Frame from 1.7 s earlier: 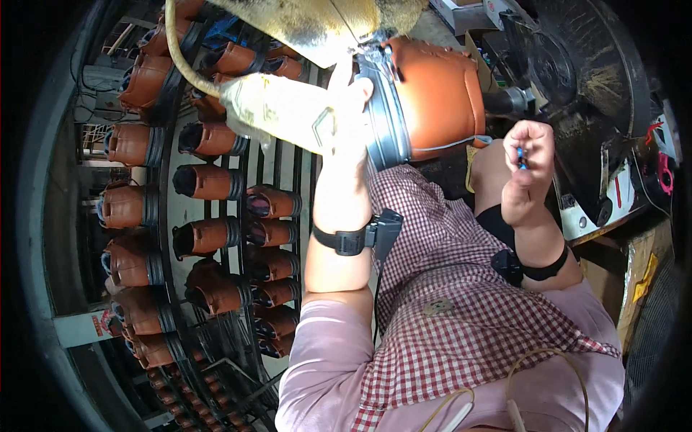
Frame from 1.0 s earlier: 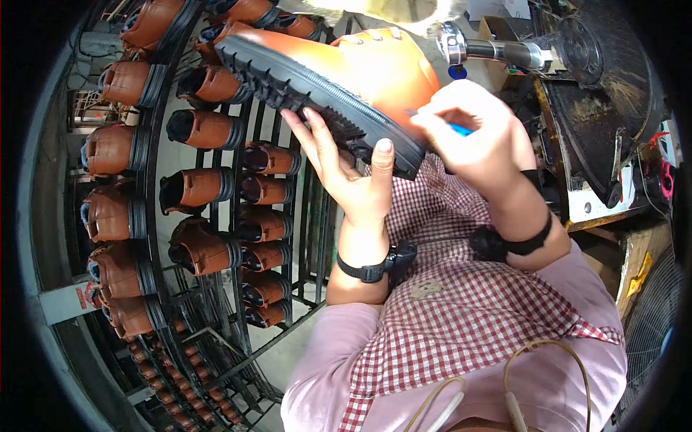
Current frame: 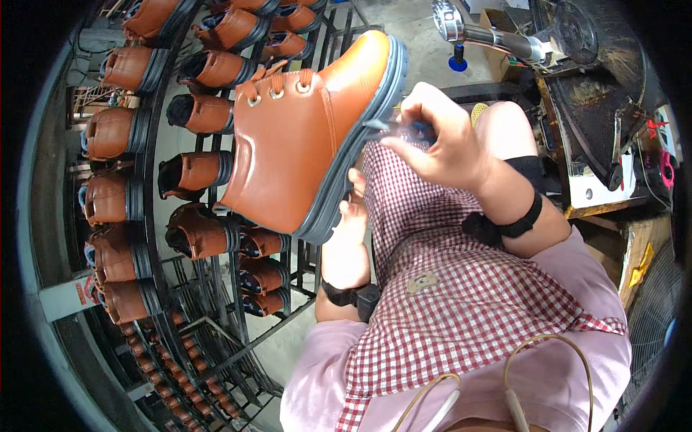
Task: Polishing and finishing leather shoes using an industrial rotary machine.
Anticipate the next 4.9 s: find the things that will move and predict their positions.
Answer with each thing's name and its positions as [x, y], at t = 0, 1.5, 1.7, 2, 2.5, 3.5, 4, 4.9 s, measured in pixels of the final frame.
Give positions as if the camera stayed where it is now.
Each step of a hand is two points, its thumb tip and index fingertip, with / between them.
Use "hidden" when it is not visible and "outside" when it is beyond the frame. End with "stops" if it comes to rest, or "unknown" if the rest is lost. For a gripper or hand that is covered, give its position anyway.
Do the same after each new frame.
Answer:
blue-handled thread snips: [405, 130] [484, 108] [468, 110] [446, 143] [506, 129] [523, 75] [532, 67] [537, 44]
brown leather boot: [308, 146] [271, 109] stops
brown leather boot: [201, 232] [201, 232] [193, 239] [235, 268] [446, 150] [459, 26] [466, 21] [473, 75]
left hand: [291, 183]/[316, 149] [300, 132]/[300, 128] [218, 221]/[211, 227] [269, 216]/[267, 242] [386, 165]/[398, 138] [394, 6]/outside outside [475, 121]/[407, 67]
right hand: [391, 142]/[405, 119] [461, 115]/[460, 109] [454, 117]/[445, 117] [425, 152]/[415, 155] [481, 146]/[474, 140] [478, 79]/[484, 62] [484, 63]/[493, 55] [505, 33]/[503, 42]

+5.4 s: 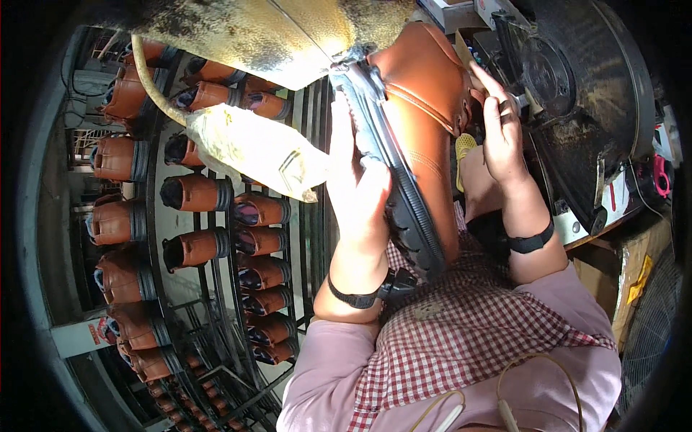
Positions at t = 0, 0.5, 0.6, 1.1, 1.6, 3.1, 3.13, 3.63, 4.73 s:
blue-handled thread snips: [504, 110] [479, 94] [477, 93] [469, 85] [485, 165] [491, 168] [494, 164] hidden [400, 267]
brown leather boot: [409, 146] [403, 121] [399, 112] [407, 103] [426, 157] [403, 115] [402, 115] [346, 152] [223, 303]
left hand: [375, 164]/[338, 111] [407, 202]/[342, 117] [403, 178]/[340, 108] [339, 90]/[362, 64] [343, 99]/[337, 68] [338, 116]/[333, 75] [336, 116]/[329, 72] [304, 182]/[282, 134] [233, 332]/[227, 308]
right hand: [485, 97]/[465, 73] [459, 83]/[445, 48] [456, 80]/[441, 47] [454, 72]/[441, 51] [474, 148]/[468, 117] [497, 137]/[476, 104] [503, 132]/[482, 101] [470, 186]/[474, 182] [385, 278]/[364, 253]

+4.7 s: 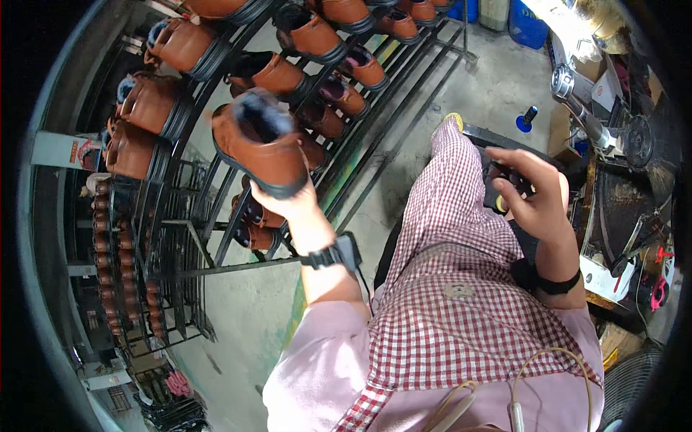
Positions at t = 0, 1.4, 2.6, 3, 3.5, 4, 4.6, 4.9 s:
blue-handled thread snips: [517, 181] [530, 166] [590, 153] [598, 145] [602, 157] [609, 139] [599, 134] [594, 123]
brown leather boot: [262, 143] [240, 136] stops
brown leather boot: [268, 76] [464, 154] [542, 105] [544, 100] [536, 116] [530, 139] [534, 110] [540, 98]
left hand: [250, 177]/[261, 150] [440, 141]/[442, 118] [547, 70]/[536, 42] [534, 46]/[526, 39] [532, 61]/[524, 60] [551, 166]/[508, 112] [533, 96]/[516, 65] [529, 103]/[539, 96]
right hand: [496, 185]/[495, 153] [508, 165]/[504, 159] [563, 136]/[568, 129] [571, 125]/[576, 125] [580, 133]/[592, 151] [593, 118]/[587, 119] [592, 115]/[593, 92] [588, 106]/[590, 83]

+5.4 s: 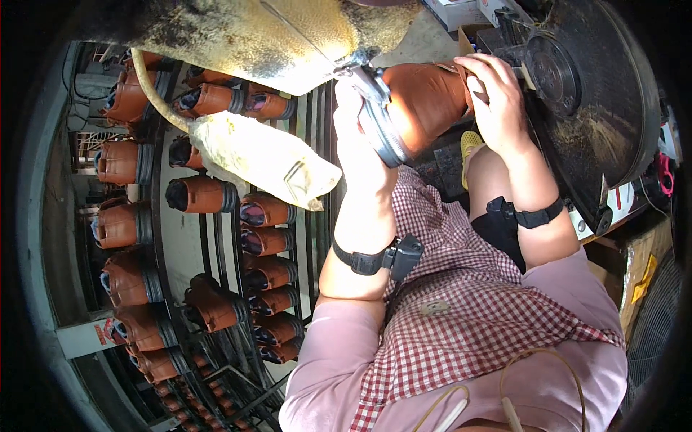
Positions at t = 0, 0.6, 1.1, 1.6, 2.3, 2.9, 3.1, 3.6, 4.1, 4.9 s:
blue-handled thread snips: [480, 86] [505, 183] hidden hidden hidden [414, 203] [410, 197] [371, 252] [371, 240] [414, 183]
brown leather boot: [416, 108] [445, 180] [449, 193] [423, 157] [413, 113] [309, 180] [298, 205] [277, 247] [206, 275] [206, 275]
brown leather boot: [201, 194] [201, 194] [201, 194] [201, 194] [201, 194] [201, 194] [201, 194] [201, 194] [201, 194] [370, 192]
left hand: [341, 90]/[369, 67] [357, 128]/[344, 91] [422, 254]/[388, 167] [371, 172]/[339, 116] [336, 103]/[340, 76] [333, 228]/[274, 198] [303, 240]/[271, 200] [267, 287]/[260, 255] [233, 273]/[248, 251] [379, 252]/[355, 251]
right hand: [471, 84]/[462, 59] [497, 168]/[478, 132] [508, 149]/[482, 123] [497, 147]/[469, 116] [536, 144]/[515, 129] [382, 202]/[394, 194] [366, 197]/[373, 188] [376, 256]/[357, 247] [370, 245]/[351, 232] [387, 207]/[392, 205]

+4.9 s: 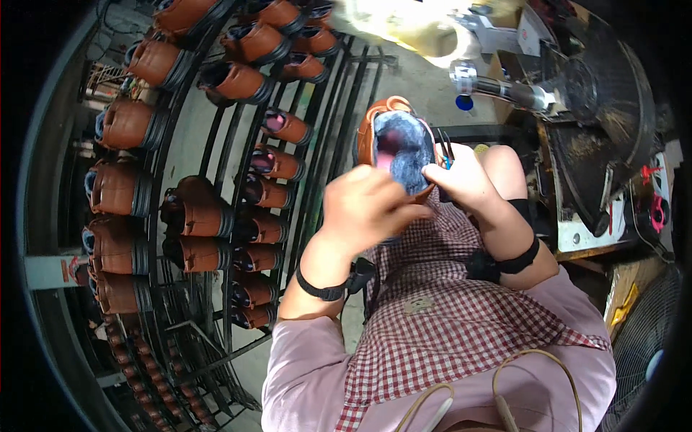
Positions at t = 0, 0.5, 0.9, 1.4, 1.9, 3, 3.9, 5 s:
blue-handled thread snips: [446, 152] [519, 124] [523, 127] [529, 122] [534, 124] [533, 116] [517, 93] [521, 151]
brown leather boot: [397, 157] [353, 115] [455, 96] [456, 95] [460, 101] [458, 121] [457, 91] [490, 124]
left hand: [407, 202]/[388, 192] [350, 158]/[315, 112] [431, 80]/[407, 41] [402, 65]/[397, 49] [419, 74]/[413, 51] [439, 108]/[408, 82] [444, 113]/[404, 77] [436, 56]/[425, 40]
right hand: [417, 167]/[419, 169] [481, 114]/[482, 113] [483, 127]/[489, 110] [492, 120]/[495, 102] [495, 118]/[513, 123] [524, 101]/[513, 81] [504, 77]/[502, 48] [513, 137]/[515, 114]

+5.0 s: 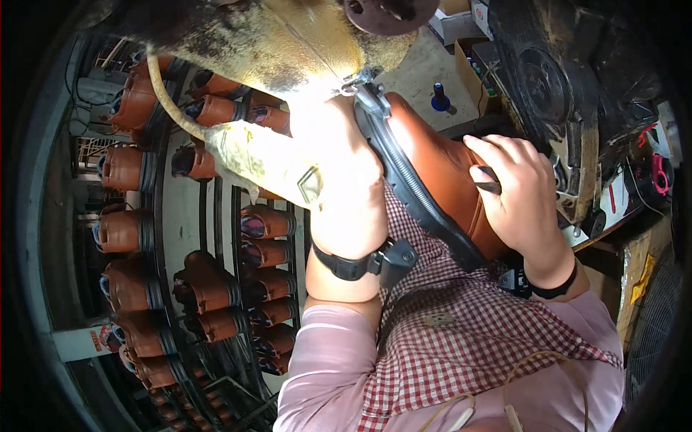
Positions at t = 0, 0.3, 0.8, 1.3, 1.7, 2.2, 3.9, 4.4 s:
blue-handled thread snips: [489, 181] [490, 189] [500, 193] [511, 196] [499, 175] hidden [405, 210] [441, 186]
brown leather boot: [438, 178] [443, 193] [444, 193] [417, 160] [409, 133] [319, 181] [201, 242] [201, 242]
brown leather boot: [195, 162] [195, 162] [195, 162] [195, 162] [195, 162] [195, 162] [211, 165] [384, 226]
left hand: [359, 119]/[346, 97] [411, 181]/[361, 123] [406, 234]/[381, 167] [369, 152]/[334, 103] [345, 122]/[339, 96] [307, 210]/[280, 174] [216, 153]/[214, 165] [410, 271]/[394, 229]
right hand: [477, 168]/[474, 140] [478, 177]/[464, 137] [509, 161]/[476, 142] [492, 174]/[459, 147] [515, 151]/[487, 129] [471, 188]/[471, 181] [385, 220]/[384, 209] [419, 206]/[425, 204]

